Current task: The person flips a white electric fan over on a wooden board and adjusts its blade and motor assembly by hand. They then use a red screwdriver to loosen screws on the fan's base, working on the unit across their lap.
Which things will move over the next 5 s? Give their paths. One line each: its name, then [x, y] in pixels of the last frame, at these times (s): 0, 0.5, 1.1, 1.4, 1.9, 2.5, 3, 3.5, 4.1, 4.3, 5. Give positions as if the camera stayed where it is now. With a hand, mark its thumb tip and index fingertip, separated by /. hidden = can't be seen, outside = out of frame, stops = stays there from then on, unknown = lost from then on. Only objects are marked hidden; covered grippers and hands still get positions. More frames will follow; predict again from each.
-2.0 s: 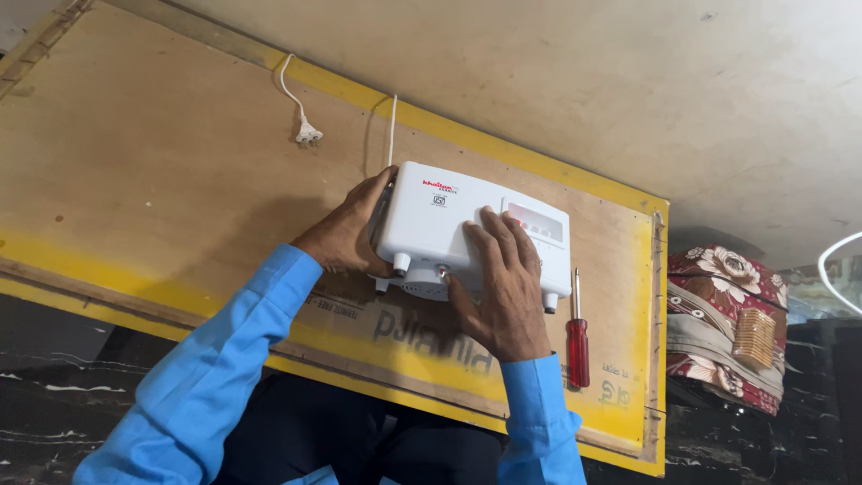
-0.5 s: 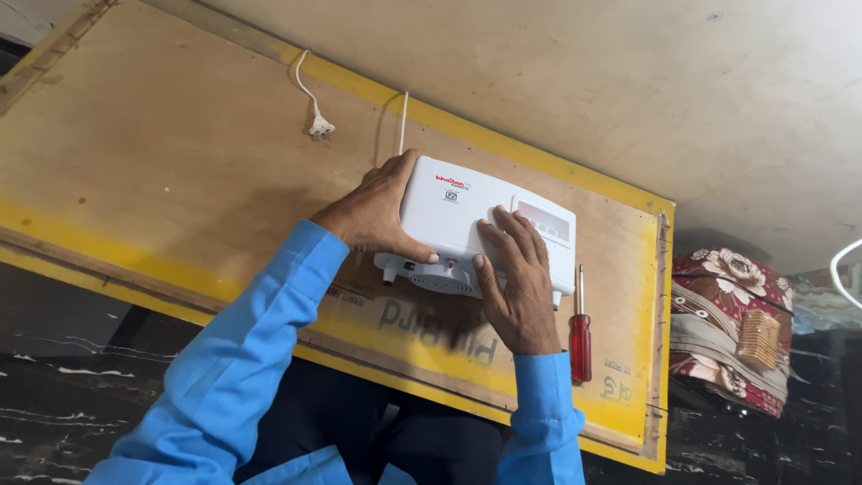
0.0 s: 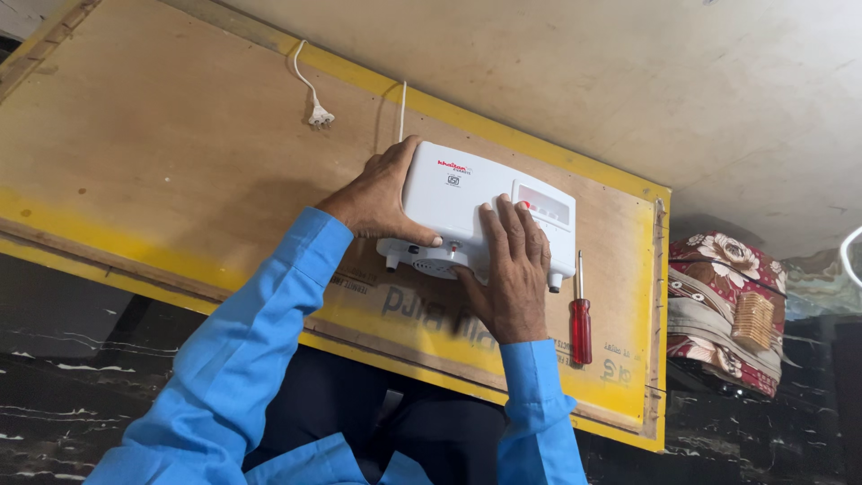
white appliance motor base: [482, 216] [481, 213] [481, 217] [482, 226] [481, 240] [471, 272] [459, 285] [455, 289] [464, 260] [467, 242] [468, 238]
round cream plastic coupler: hidden hidden hidden hidden [467, 177] [457, 202] [445, 220] [441, 228] [447, 222] [452, 215] [453, 218]
left hand: [431, 245]/[419, 137] [432, 244]/[417, 136] [430, 248]/[415, 139] [428, 266]/[402, 150] [435, 284]/[392, 197] [370, 245]/[372, 262] [355, 248]/[363, 247] [358, 242]/[365, 252] [366, 251]/[367, 225] [375, 239]/[373, 210] [377, 238]/[376, 204]
right hand: [455, 272]/[487, 208] [497, 248]/[513, 215] [549, 208]/[550, 215] [551, 226]/[556, 222] [549, 246]/[560, 233] [563, 289]/[565, 261] [578, 295]/[534, 274] [566, 299]/[544, 286] [554, 304]/[570, 275] [549, 294]/[564, 265] [544, 296]/[560, 261]

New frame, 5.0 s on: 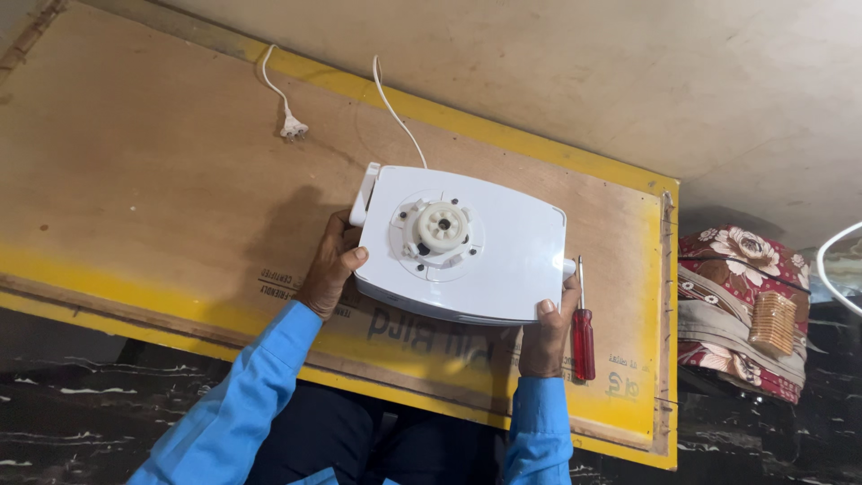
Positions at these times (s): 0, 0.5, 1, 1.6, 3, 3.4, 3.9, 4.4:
white appliance motor base: [461, 247] [460, 239] [460, 234] [460, 226] stops
round cream plastic coupler: [443, 226] [442, 219] [441, 213] [442, 199] [449, 190] stops
left hand: [364, 252]/[365, 212] [364, 248]/[364, 210] [363, 238]/[365, 203] [362, 220]/[361, 196] [400, 244]/[397, 208] stops
right hand: [543, 305]/[562, 262] [546, 292]/[558, 253] [544, 289]/[553, 248] [540, 301]/[567, 287] [459, 320]/[495, 280] [442, 334]/[482, 294] [448, 322]/[494, 292] [434, 318]/[488, 284]

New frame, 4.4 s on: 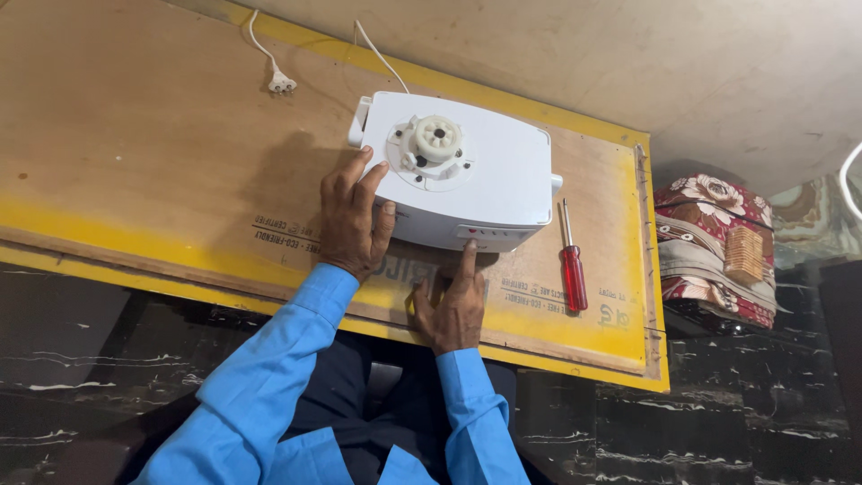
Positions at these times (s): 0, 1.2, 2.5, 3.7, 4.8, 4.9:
left hand: [392, 203]/[383, 165] [395, 203]/[387, 167] [390, 206]/[382, 168] [440, 294]/[450, 279] unknown
right hand: [426, 284]/[477, 242] [433, 278]/[483, 234] [441, 272]/[507, 236] [424, 275]/[466, 252] [428, 278]/[476, 244] [426, 279]/[474, 246]

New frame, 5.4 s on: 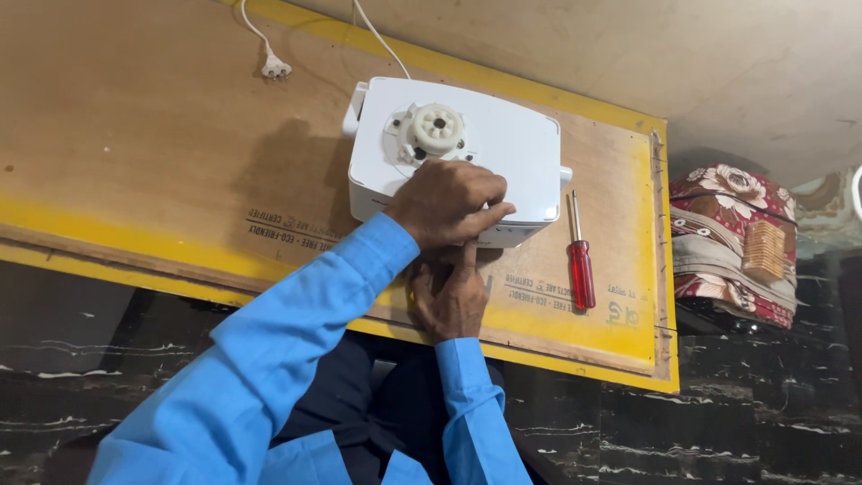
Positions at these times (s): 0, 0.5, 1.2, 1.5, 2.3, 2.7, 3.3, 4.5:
right hand: [423, 271]/[479, 231] [429, 270]/[485, 229] [436, 271]/[484, 230] [438, 273]/[483, 229] [436, 262]/[486, 230] [448, 261]/[514, 231] [456, 257]/[520, 229] [434, 262]/[483, 230]

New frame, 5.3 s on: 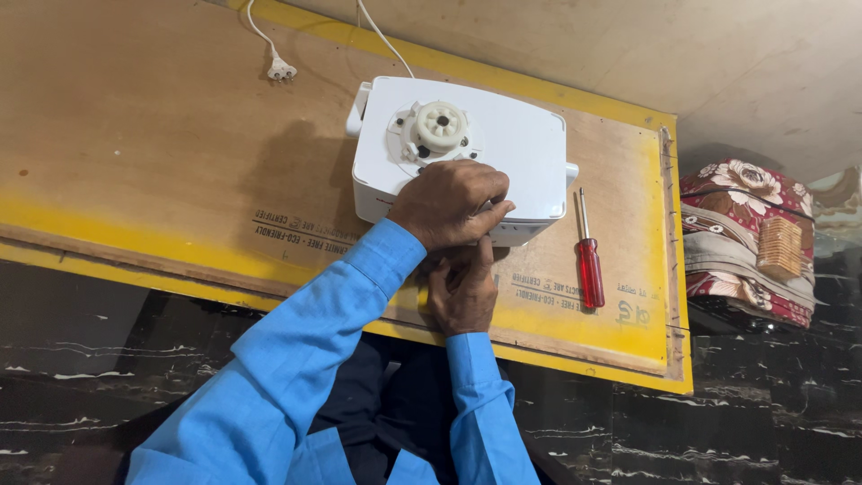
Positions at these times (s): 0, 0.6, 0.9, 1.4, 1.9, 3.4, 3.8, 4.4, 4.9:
left hand: [509, 206]/[491, 200] [506, 207]/[488, 200] [494, 182]/[482, 179] [392, 84]/[409, 80] [405, 89]/[420, 82] [413, 94]/[429, 90] stops
right hand: [442, 262]/[487, 229] [446, 261]/[485, 229] [446, 268]/[487, 233] [492, 251]/[517, 209] [442, 163]/[492, 73] [448, 168]/[503, 80] [488, 159]/[519, 87] [484, 174]/[514, 73] [488, 170]/[521, 83]

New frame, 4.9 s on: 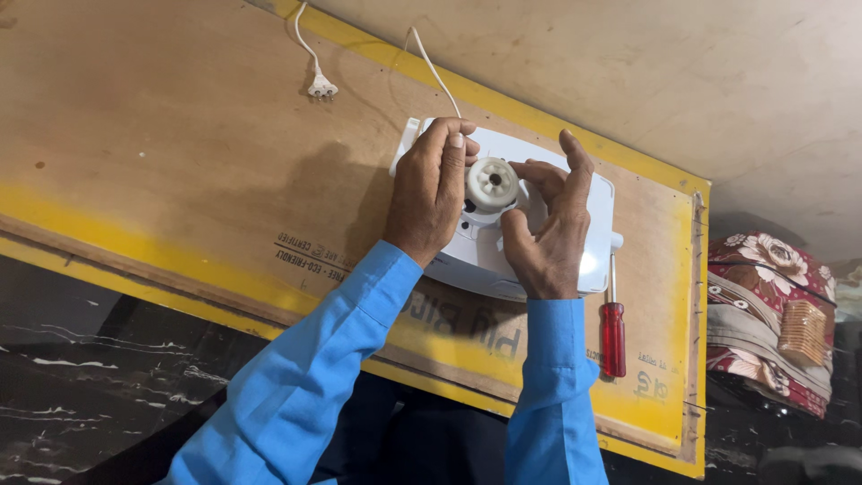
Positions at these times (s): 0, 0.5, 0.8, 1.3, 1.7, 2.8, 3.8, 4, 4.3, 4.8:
left hand: [458, 132]/[473, 132] [442, 126]/[454, 117] [434, 124]/[449, 115] [433, 125]/[449, 111] [434, 125]/[447, 110] [430, 124]/[445, 110] stops
right hand: [520, 215]/[567, 134] [483, 203]/[554, 130] [477, 203]/[545, 133] [482, 201]/[554, 129] [490, 206]/[553, 131] [491, 207]/[551, 129] [484, 203]/[550, 131] [488, 206]/[549, 129] [481, 203]/[548, 130] [492, 208]/[548, 129]

